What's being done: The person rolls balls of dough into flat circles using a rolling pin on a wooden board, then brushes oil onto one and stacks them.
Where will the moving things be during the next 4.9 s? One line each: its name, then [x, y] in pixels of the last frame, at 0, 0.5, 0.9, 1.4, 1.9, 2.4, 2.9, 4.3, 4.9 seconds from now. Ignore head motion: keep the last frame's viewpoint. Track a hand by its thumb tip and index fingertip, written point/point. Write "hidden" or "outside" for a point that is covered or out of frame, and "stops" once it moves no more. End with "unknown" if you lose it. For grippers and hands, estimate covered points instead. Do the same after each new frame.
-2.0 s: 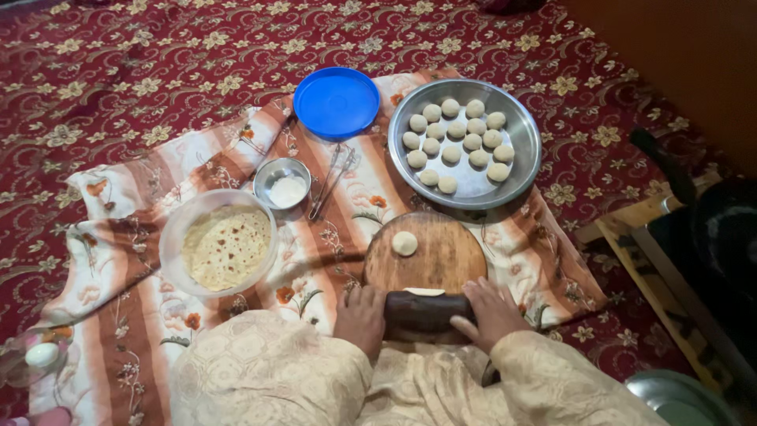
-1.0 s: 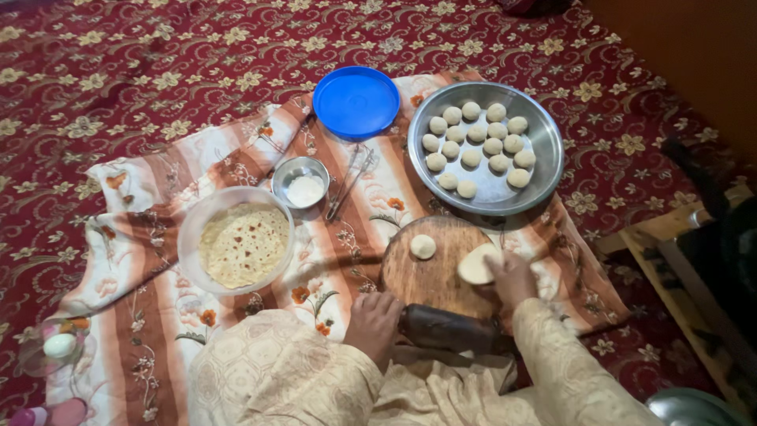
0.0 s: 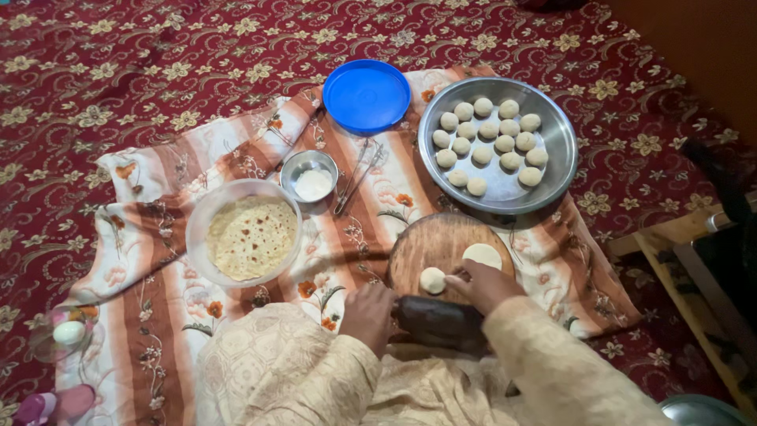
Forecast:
dark wooden rolling pin: [439, 318] [435, 267] [434, 295] [434, 314] [442, 326] [441, 314] [438, 262] [437, 340] [433, 280]
round piece of dough: [433, 280] [431, 277] [430, 275] [427, 291] [445, 274] [431, 279] [431, 279] [428, 274] [426, 266]
left hand: [388, 313]/[394, 297] [386, 267]/[391, 239] [384, 301]/[383, 270] [386, 308]/[391, 297] [394, 324]/[395, 306] [390, 306]/[397, 291] [389, 256]/[398, 231] [394, 320]/[398, 312] [381, 274]/[390, 250]
right hand: [448, 281]/[460, 276] [457, 279]/[478, 237] [459, 328]/[483, 275] [439, 289]/[439, 287] [448, 267]/[453, 260] [465, 287]/[465, 279] [454, 279]/[485, 240] [435, 289]/[436, 284] [455, 300]/[482, 264]

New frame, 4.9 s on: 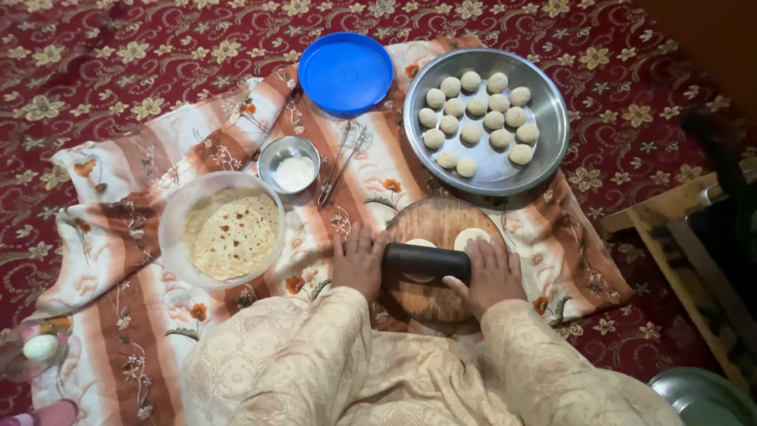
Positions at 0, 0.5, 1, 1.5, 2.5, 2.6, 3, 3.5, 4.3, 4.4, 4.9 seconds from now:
dark wooden rolling pin: [426, 262] [427, 286] [408, 287] [383, 255] [370, 248] [369, 251] [374, 249] [372, 245] [379, 243] stops
small steel oil bowl: hidden hidden outside outside [536, 218] [531, 217] stops
metal spoon: hidden hidden hidden hidden [520, 206] [520, 206] [520, 206] [548, 206] [544, 220] [535, 219] [545, 220]
left hand: [373, 257]/[382, 232] [384, 289]/[386, 262] [373, 294]/[374, 271] [367, 282]/[361, 261] [349, 281]/[347, 259] [351, 284]/[349, 263] [355, 285]/[352, 268] [355, 283]/[350, 263] [359, 283]/[357, 261] stops
right hand: [449, 281]/[475, 244] [492, 298]/[501, 279] outside outside [554, 247]/[559, 247] [550, 246]/[556, 245] [554, 228]/[557, 210] [552, 199]/[557, 193] [569, 234]/[573, 235] [565, 233]/[568, 238] [577, 233]/[575, 245]

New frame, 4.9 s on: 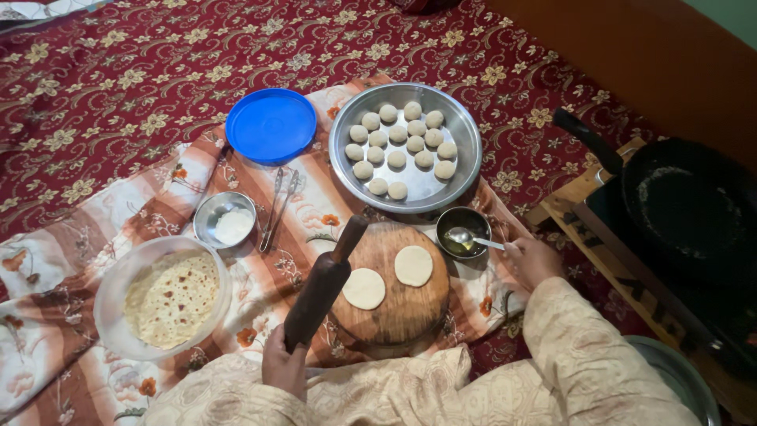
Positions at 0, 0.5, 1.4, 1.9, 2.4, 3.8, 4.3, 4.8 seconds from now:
round piece of dough: [413, 265] [413, 265] [413, 265] [413, 265] [413, 265] [395, 272] [401, 270] [401, 270]
round piece of dough: [364, 289] [364, 289] [364, 289] [364, 289] [364, 289] [364, 289] [364, 292] [416, 248]
metal spoon: [477, 240] [456, 254] [448, 271] [420, 272] [425, 259] [468, 255] stops
right hand: [506, 247]/[508, 258] [493, 261]/[491, 267] [483, 273]/[481, 280] [454, 270]/[455, 278] [458, 265]/[459, 273] [396, 269]/[391, 261] [364, 290]/[372, 281] [404, 259]/[413, 250]

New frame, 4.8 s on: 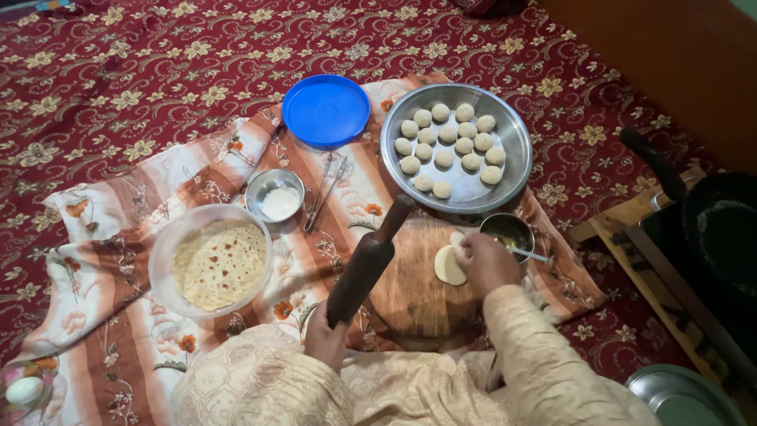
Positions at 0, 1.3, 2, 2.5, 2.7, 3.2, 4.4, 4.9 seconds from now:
round piece of dough: [459, 246] [451, 262] [453, 270] [433, 276] [406, 267] [410, 276] [418, 279] [420, 279]
right hand: [455, 253]/[464, 246] [430, 305]/[448, 254] [452, 267]/[448, 247] [442, 279]/[436, 262] [426, 275]/[419, 267] [414, 322]/[416, 273] [422, 272]/[434, 260] [420, 278]/[430, 268]

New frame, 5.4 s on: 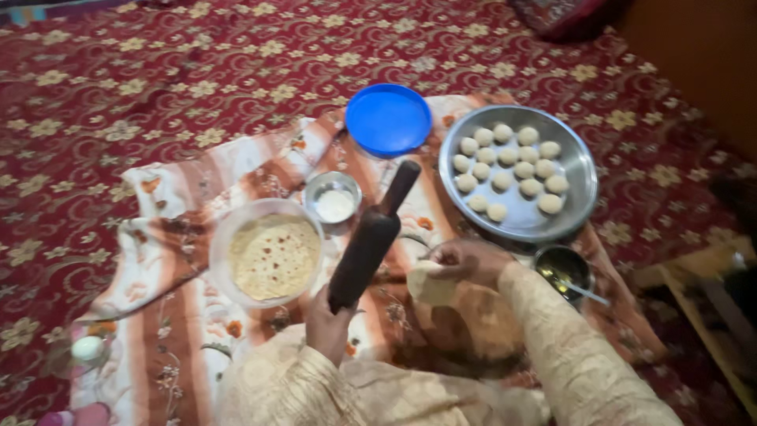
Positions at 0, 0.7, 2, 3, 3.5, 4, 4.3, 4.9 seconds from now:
dark wooden rolling pin: [364, 256] [298, 238] [333, 241] [336, 245] [383, 267] [451, 310] [456, 294] [453, 294]
round piece of dough: [428, 282] [308, 177] [442, 304] [460, 321] [465, 315] [472, 311] stops
left hand: [354, 306]/[344, 288] [306, 276]/[295, 265] [327, 288]/[320, 275] [331, 288]/[324, 273] [347, 299]/[343, 278] [402, 309]/[411, 285] [406, 282]/[411, 258] [402, 286]/[407, 261]
right hand: [432, 274]/[435, 271] [333, 206]/[331, 205] [457, 315]/[461, 307] [457, 339]/[466, 301] [455, 348]/[456, 318] [504, 336]/[521, 304] [484, 325]/[510, 283] [475, 315]/[498, 275]

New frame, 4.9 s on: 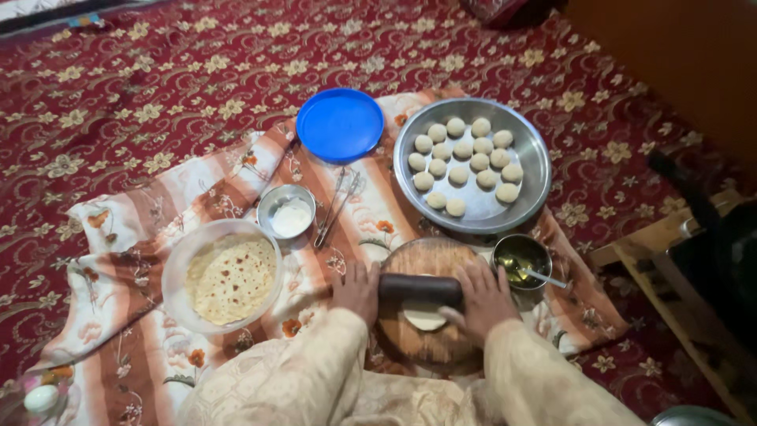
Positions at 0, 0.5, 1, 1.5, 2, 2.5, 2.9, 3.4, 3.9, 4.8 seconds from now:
dark wooden rolling pin: [420, 290] [419, 323] [420, 357] [424, 359] [424, 356] [433, 294] [426, 318] [418, 310] [411, 301] [424, 365]
round piece of dough: [425, 315] [425, 315] [422, 306] [422, 304] [420, 311] [421, 291] [421, 291] [421, 291] [421, 291] [412, 299]
left hand: [370, 287]/[372, 261] [374, 334]/[371, 317] [368, 352]/[372, 339] [380, 363]/[376, 344] [373, 347]/[377, 338] [378, 298]/[387, 268] [372, 323]/[378, 288] [362, 321]/[368, 283] [363, 312]/[364, 290] [376, 371]/[376, 353]
right hand: [442, 309]/[462, 266] [449, 354]/[469, 302] [436, 300]/[456, 292] [438, 298]/[447, 295] [431, 316]/[431, 302] [456, 327]/[477, 275] [450, 370]/[477, 302] [449, 351]/[469, 292] [437, 334]/[456, 272] [432, 283]/[437, 283]

